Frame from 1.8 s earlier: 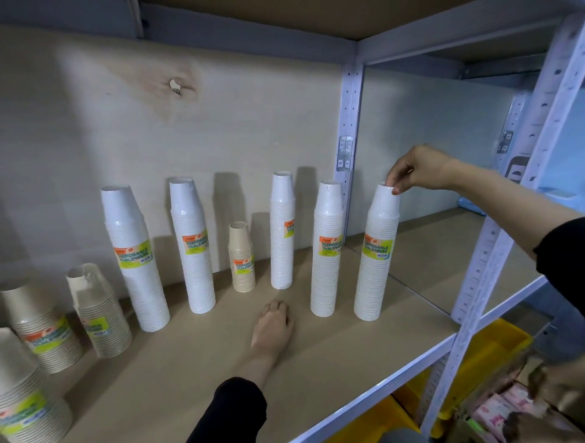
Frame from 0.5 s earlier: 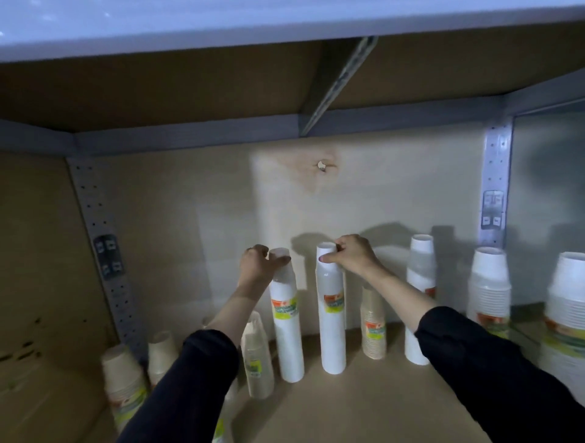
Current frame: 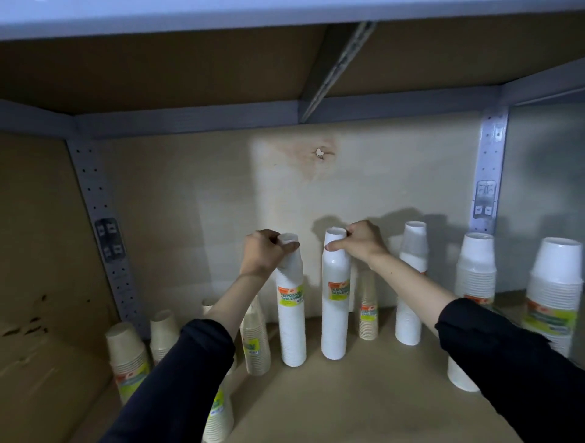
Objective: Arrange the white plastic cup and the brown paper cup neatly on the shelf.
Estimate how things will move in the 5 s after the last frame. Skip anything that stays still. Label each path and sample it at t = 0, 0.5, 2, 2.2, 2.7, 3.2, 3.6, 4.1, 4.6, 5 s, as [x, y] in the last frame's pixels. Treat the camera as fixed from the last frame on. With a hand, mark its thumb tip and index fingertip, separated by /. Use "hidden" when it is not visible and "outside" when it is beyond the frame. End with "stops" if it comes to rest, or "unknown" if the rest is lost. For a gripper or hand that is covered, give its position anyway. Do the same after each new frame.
tall stack of white plastic cups: [291, 301] [330, 327] [325, 332] stops
tall stack of white plastic cups: [335, 294] [373, 327] [377, 301] stops
tall stack of white plastic cups: [412, 283] [412, 283] [412, 283] [412, 283] [413, 286] [410, 286] [431, 288] [420, 340] [337, 356] [339, 360]
tall stack of white plastic cups: [473, 301] [473, 301] [473, 301] [473, 301] [475, 312] [469, 312] [487, 311] [488, 340] [390, 360] [383, 363]
left hand: [298, 243]/[285, 247] [337, 252]/[324, 254] [349, 237]/[331, 219] [390, 221]/[376, 203] [430, 231]/[405, 224] [431, 235]/[403, 236] [454, 235]/[432, 234] [448, 280]/[431, 288] [352, 294]/[336, 296] [348, 302]/[333, 290]
right hand: [325, 250]/[353, 243] [351, 256]/[389, 254] [393, 265]/[406, 250] [447, 244]/[457, 226] [466, 246]/[484, 242] [466, 258]/[478, 254] [481, 254]/[498, 249] [482, 267]/[492, 253] [384, 298]/[394, 290] [377, 315]/[385, 292]

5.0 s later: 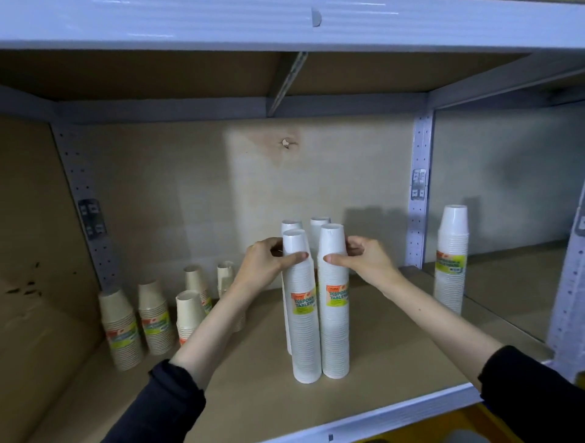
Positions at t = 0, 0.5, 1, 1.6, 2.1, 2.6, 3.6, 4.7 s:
left hand: [305, 250]/[295, 245] [307, 280]/[287, 255] [303, 279]/[286, 255] [304, 299]/[286, 273] [307, 295]/[290, 272] [300, 290]/[281, 259] [402, 323]/[396, 305] [402, 338]/[392, 330]
right hand: [327, 259]/[333, 245] [323, 304]/[331, 289] [319, 301]/[328, 285] [320, 315]/[329, 299] [320, 314]/[328, 299] [324, 312]/[332, 297] [440, 246]/[451, 229] [442, 227]/[455, 219]

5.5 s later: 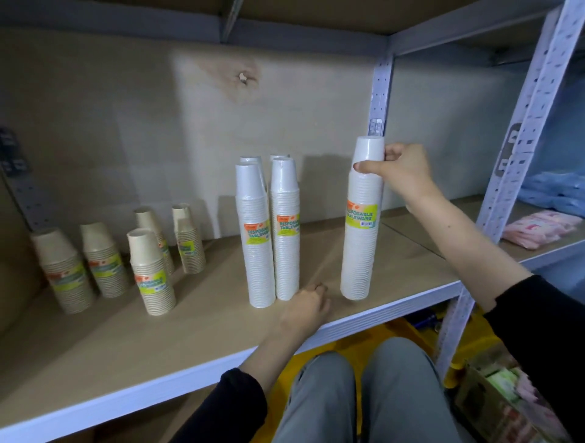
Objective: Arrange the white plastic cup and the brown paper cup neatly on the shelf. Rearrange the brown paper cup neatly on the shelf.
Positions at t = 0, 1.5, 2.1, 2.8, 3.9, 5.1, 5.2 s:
tall stack of white plastic cups: [362, 219] [283, 242] [284, 243] [284, 242] [288, 235] stops
short stack of brown paper cups: [151, 273] [151, 273] [151, 273] [151, 273] [151, 273] [137, 273] [138, 273]
left hand: [327, 296]/[323, 287] [234, 304]/[233, 295] [235, 303]/[233, 295] [234, 303]/[233, 296] [130, 233]/[120, 224] [132, 235]/[115, 231] [131, 234]/[113, 230]
right hand: [356, 163]/[370, 159] [274, 192]/[276, 180] [270, 178]/[277, 161] [271, 174]/[274, 157] [154, 187]/[166, 176] [165, 216]/[178, 214] [161, 223]/[173, 223]

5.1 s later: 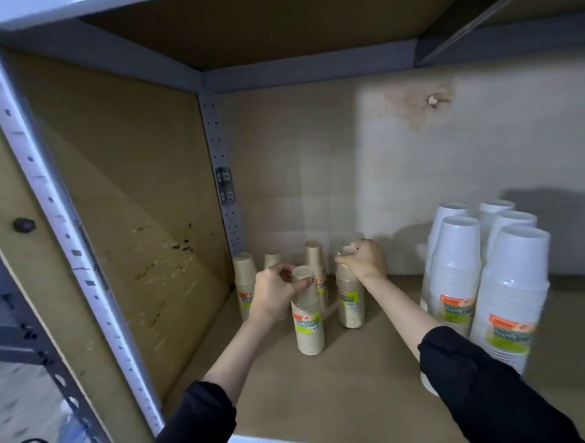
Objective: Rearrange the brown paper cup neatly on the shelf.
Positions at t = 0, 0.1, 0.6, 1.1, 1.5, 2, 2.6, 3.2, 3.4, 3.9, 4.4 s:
short stack of brown paper cups: [307, 312] [308, 314] [318, 335] [323, 341] [322, 339] [323, 340] [318, 330] stops
short stack of brown paper cups: [350, 290] [351, 297] [355, 339] [357, 342] [357, 340] [359, 342] [354, 326] stops
short stack of brown paper cups: [272, 260] [272, 260] [272, 260] [272, 260] [272, 260] [272, 260] [276, 286] [284, 287] [281, 274] [223, 284] [283, 354]
short stack of brown paper cups: [316, 271] [316, 271] [316, 271] [316, 271] [316, 271] [316, 271] [315, 268] [314, 266] [314, 250] [265, 255] [329, 353]
left hand: [308, 276]/[293, 267] [308, 275]/[292, 267] [320, 289]/[302, 279] [326, 296]/[308, 281] [323, 304]/[310, 283] [320, 302]/[308, 280] [281, 251]/[266, 241] [291, 256]/[277, 249] [284, 245]/[269, 236] [231, 241]/[209, 235] [288, 314]/[270, 296]
right hand: [335, 257]/[345, 254] [333, 265]/[346, 268] [333, 296]/[346, 296] [336, 295]/[343, 282] [342, 298]/[344, 283] [331, 284]/[343, 275] [304, 247]/[315, 245] [306, 248]/[314, 243] [303, 227]/[310, 220] [250, 217]/[256, 205] [308, 307]/[318, 294]

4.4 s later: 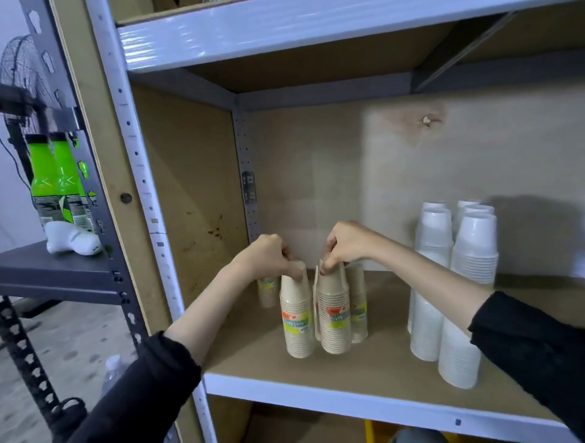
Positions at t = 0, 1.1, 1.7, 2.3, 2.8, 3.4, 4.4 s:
short stack of brown paper cups: [297, 312] [333, 317] [333, 316] [335, 316] [334, 312] [337, 301] [337, 301]
short stack of brown paper cups: [334, 309] [360, 320] stops
short stack of brown paper cups: [268, 288] [268, 288] [268, 288] [268, 288] [268, 288] [268, 273] [267, 302]
left hand: [303, 277]/[289, 266] [334, 292]/[327, 276] [333, 291]/[326, 273] [331, 293]/[326, 274] [325, 289]/[321, 271] [269, 254]/[257, 245] [272, 272]/[255, 260]
right hand: [318, 272]/[326, 265] [348, 288]/[355, 275] [341, 287]/[356, 275] [344, 282]/[357, 269] [348, 271]/[356, 261] [341, 249]/[347, 243] [349, 253]/[351, 246]

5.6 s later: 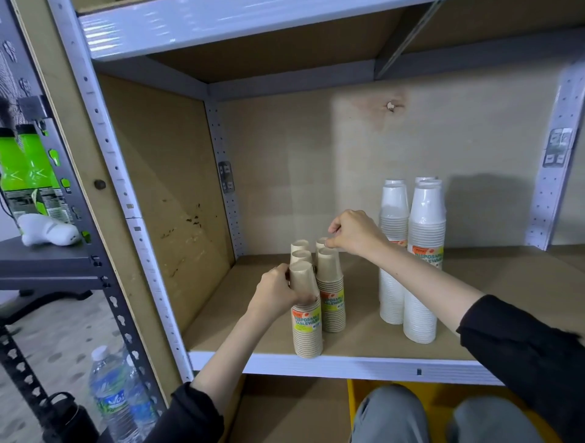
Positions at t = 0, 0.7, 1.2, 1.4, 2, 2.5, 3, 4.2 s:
short stack of brown paper cups: hidden hidden hidden hidden hidden hidden [457, 234] [429, 234]
left hand: [315, 295]/[296, 273] [311, 297]/[293, 272] [308, 300]/[292, 278] [309, 303]/[293, 279] [305, 264]/[293, 249] [413, 270]/[401, 248] [505, 306]/[496, 299] [494, 300]/[479, 294]
right hand: [326, 242]/[333, 234] [328, 243]/[336, 236] [326, 246]/[336, 239] [325, 248]/[336, 240] [328, 244]/[334, 236] [389, 199]/[393, 188] [486, 200]/[488, 190] [430, 216]/[441, 205]

